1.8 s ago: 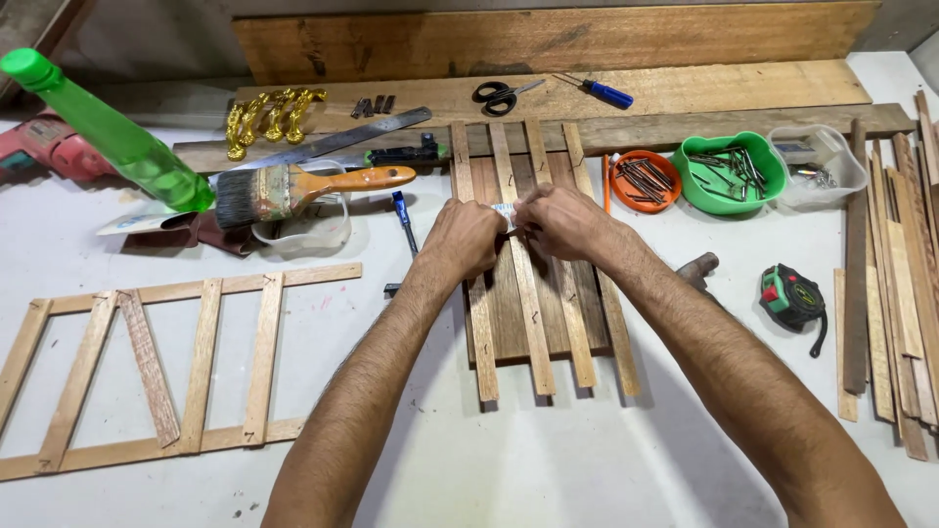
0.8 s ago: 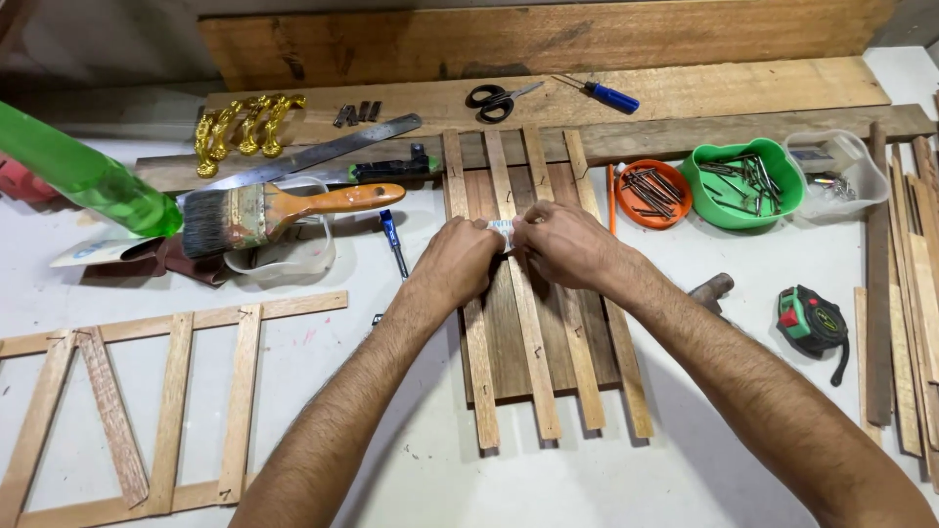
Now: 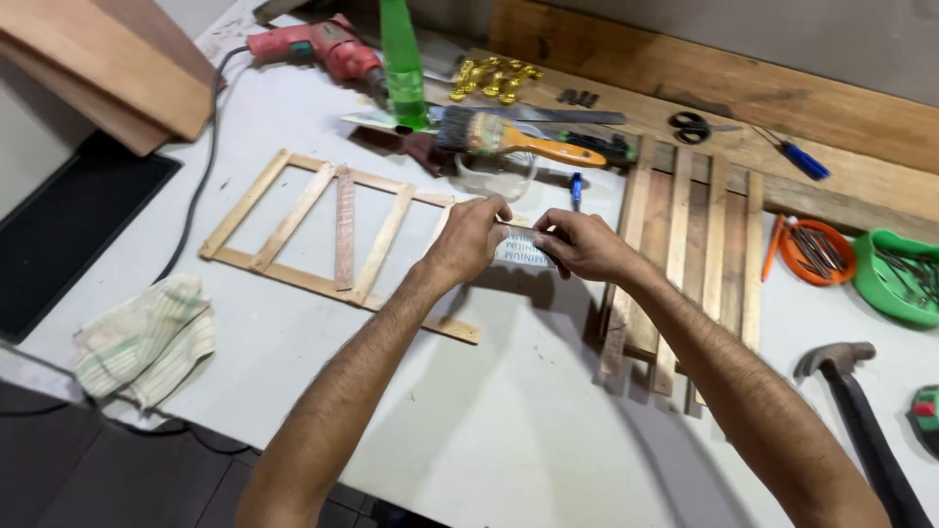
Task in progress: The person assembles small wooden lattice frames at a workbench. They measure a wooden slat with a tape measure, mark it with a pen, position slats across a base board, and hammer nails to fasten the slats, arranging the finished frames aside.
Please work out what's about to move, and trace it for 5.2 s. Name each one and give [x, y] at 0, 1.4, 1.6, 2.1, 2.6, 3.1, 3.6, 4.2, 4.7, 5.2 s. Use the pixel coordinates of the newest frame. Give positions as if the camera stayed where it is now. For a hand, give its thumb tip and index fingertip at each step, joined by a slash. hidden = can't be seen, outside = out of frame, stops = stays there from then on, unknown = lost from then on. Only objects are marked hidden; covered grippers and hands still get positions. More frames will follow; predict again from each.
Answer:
wooden board with four slats: [687, 279] [687, 279] [687, 279] [687, 279] [687, 279] [687, 279] [701, 289] [678, 300] [638, 304] [648, 301]
piece of sandpaper: [522, 248] [490, 265] stops
ladder-like wooden lattice frame: [352, 239] [370, 232] [361, 224] [358, 210] stops
left hand: [508, 231]/[505, 220] [337, 273]/[330, 250] [327, 265]/[323, 245] [321, 254]/[326, 230] [523, 235]/[528, 196] [672, 267]/[641, 234] [657, 261]/[629, 250] [641, 263]/[619, 247] [623, 250]/[594, 234] [596, 281]/[570, 246]
right hand: [533, 239]/[539, 240] [480, 203]/[484, 194] [473, 199]/[477, 190] [484, 202]/[487, 188] [680, 231]/[690, 222] [806, 295]/[818, 295] [780, 282]/[771, 302] [771, 320]/[753, 344] [746, 322]/[734, 351] [723, 224]/[756, 211]

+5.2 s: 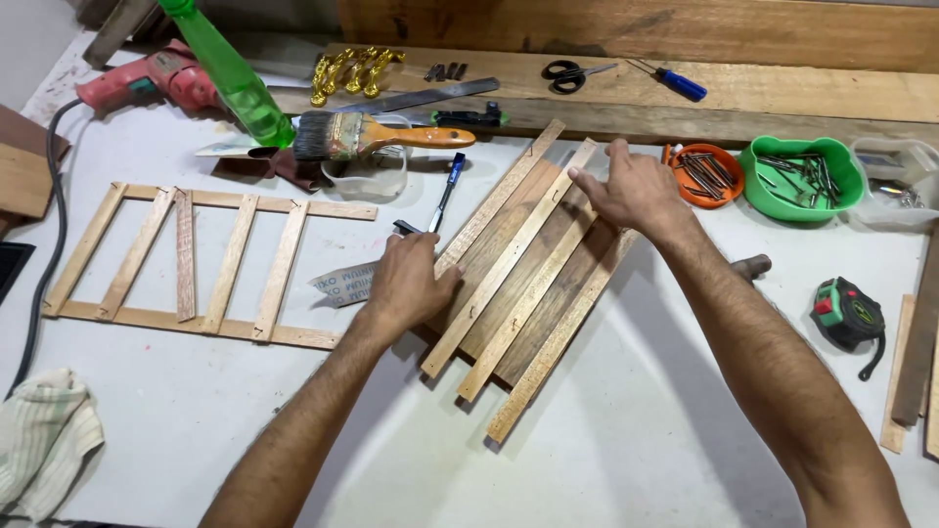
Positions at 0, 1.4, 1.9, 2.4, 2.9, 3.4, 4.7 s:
wooden board with four slats: [525, 276] [548, 272] [548, 272] [548, 272] [548, 272] [540, 291] [588, 272]
claw hammer with black handle: [751, 268] [808, 340] [891, 387] [923, 399] [869, 390] stops
green and black tape measure: [847, 314] [847, 314] [905, 327] outside [914, 349] stops
left hand: [462, 274]/[432, 245] [703, 285]/[700, 251] [796, 299]/[808, 290] [809, 307]/[822, 280] [544, 263]/[539, 227] [452, 327]/[431, 311] [480, 236]/[484, 228]
right hand: [571, 176]/[604, 151] [764, 319]/[786, 303] [835, 349]/[867, 340] [848, 334]/[893, 332] [626, 235]/[647, 216] [594, 204]/[622, 171] [727, 261]/[725, 230]

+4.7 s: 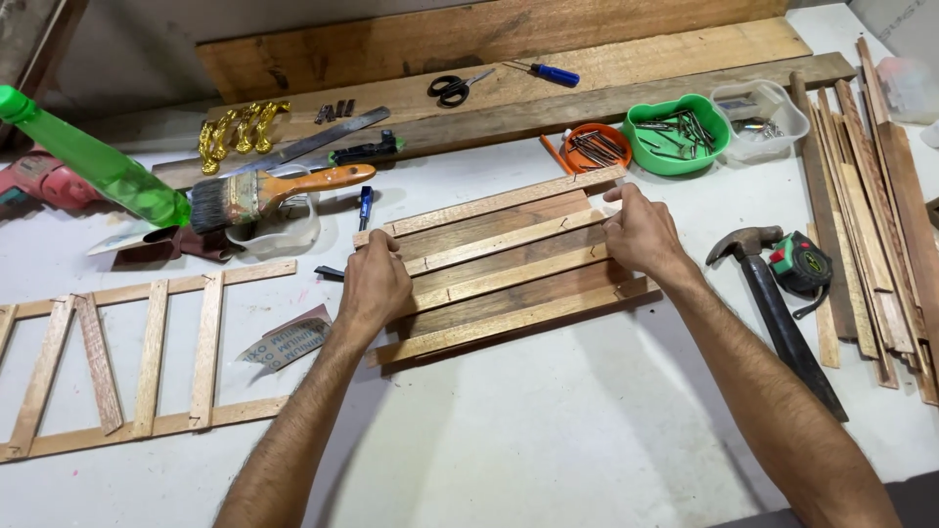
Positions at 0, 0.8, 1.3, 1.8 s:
wooden board with four slats: [506, 267] [494, 255] [484, 261] [484, 261]
left hand: [390, 257]/[393, 248] [369, 248]/[364, 239] [141, 313]/[135, 304] [155, 306]/[143, 294]
right hand: [622, 229]/[615, 200] [572, 207]/[582, 182] [309, 252]/[310, 224] [232, 294]/[238, 282]

